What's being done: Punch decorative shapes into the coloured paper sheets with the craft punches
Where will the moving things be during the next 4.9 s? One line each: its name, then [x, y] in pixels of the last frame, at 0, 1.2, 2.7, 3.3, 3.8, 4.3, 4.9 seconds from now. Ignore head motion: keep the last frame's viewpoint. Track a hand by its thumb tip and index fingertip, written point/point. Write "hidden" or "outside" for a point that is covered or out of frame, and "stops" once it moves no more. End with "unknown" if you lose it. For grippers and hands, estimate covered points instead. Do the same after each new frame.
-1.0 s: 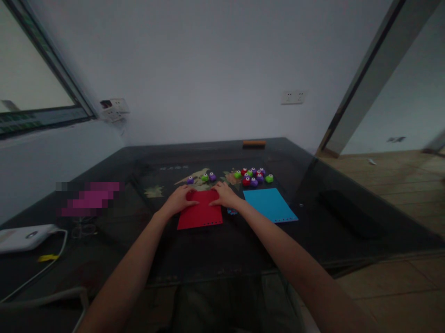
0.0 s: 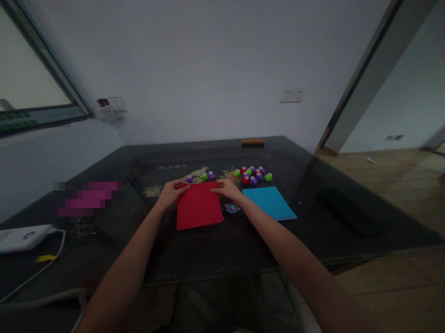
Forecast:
red paper sheet: [200, 204] [207, 172] [241, 169] [241, 169] [245, 165] stops
purple craft punch: [211, 176] hidden [211, 174] [211, 175] [213, 174] [226, 188] [227, 190]
left hand: [191, 187]/[189, 187] [194, 182]/[196, 178] [211, 175]/[210, 172] [213, 176]/[210, 175] [218, 176]/[214, 173] [229, 192]/[226, 186] [228, 188]/[228, 183]

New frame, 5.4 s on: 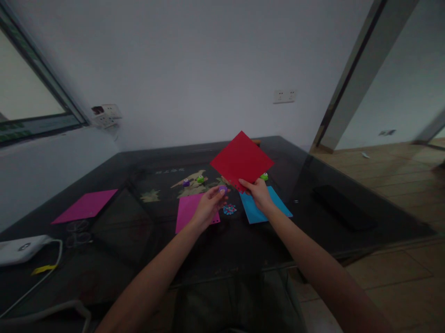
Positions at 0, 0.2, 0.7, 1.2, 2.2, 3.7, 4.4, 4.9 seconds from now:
red paper sheet: [242, 162] [238, 164] [237, 163] [235, 164] [233, 171] stops
right hand: [239, 179]/[241, 180] [237, 181]/[239, 179] [237, 182]/[238, 177] [236, 182]/[237, 178] [235, 185]/[237, 176] stops

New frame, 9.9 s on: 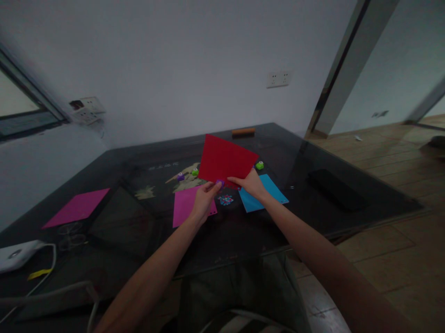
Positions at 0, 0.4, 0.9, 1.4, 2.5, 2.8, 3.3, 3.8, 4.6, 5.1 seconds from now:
red paper sheet: [226, 162] [229, 159] [232, 155] [232, 155] [233, 156] [236, 153] [262, 139] [270, 145] stops
purple craft punch: [220, 184] [221, 185] [223, 187] [222, 194] [219, 192] [220, 193] [221, 186] [229, 176] [227, 169] [223, 168]
left hand: [222, 183]/[222, 184] [223, 185]/[223, 183] [226, 189]/[224, 183] [224, 200]/[227, 191] [217, 199]/[227, 185] [222, 199]/[223, 188] [222, 185]/[224, 181] [231, 177]/[231, 176] [229, 171]/[228, 168] [224, 170]/[223, 166]
right hand: [228, 177]/[230, 162] [229, 176]/[232, 162] [232, 171]/[236, 158] [233, 171]/[237, 158] [234, 169]/[238, 159] [237, 167]/[240, 158] [257, 153]/[260, 146] [267, 158]/[270, 153] stops

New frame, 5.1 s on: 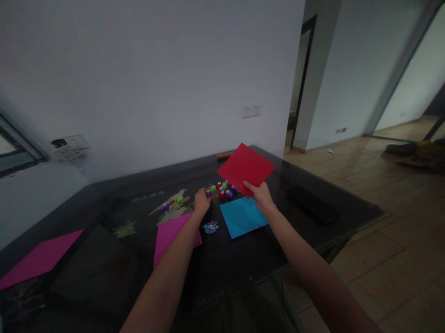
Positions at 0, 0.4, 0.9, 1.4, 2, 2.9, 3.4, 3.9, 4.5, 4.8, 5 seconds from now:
red paper sheet: [246, 169] [247, 170] [240, 173] [220, 197] [222, 198] [237, 205] [244, 213] stops
left hand: [209, 195]/[208, 191] [214, 196]/[214, 192] [203, 199]/[205, 192] [200, 202]/[205, 203] [205, 207]/[206, 208] [220, 217]/[224, 215] [227, 224]/[232, 223] [227, 226]/[232, 225] [223, 217]/[223, 206] [222, 218]/[220, 204] [223, 219]/[220, 204]
right hand: [244, 181]/[247, 175] [245, 181]/[247, 175] [240, 186]/[242, 179] [229, 206]/[226, 197] [235, 191]/[235, 190] [248, 195]/[247, 192] [252, 201]/[251, 196] stops

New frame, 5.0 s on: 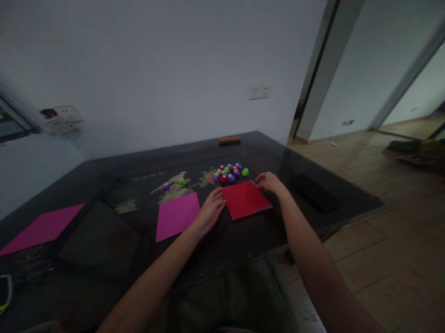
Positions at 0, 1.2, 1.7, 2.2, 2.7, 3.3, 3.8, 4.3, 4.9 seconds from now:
left hand: [225, 201]/[223, 186] [230, 203]/[228, 187] [229, 202]/[227, 187] [218, 193]/[216, 180] [166, 195]/[171, 192] [166, 204]/[170, 200] [171, 210]/[170, 200] [172, 210]/[171, 199] [166, 203]/[166, 196]
right hand: [257, 189]/[256, 183] [260, 188]/[256, 184] [259, 188]/[256, 184] [257, 181]/[257, 182] [248, 175]/[248, 176] [194, 199]/[191, 194] [188, 206]/[188, 195] stops

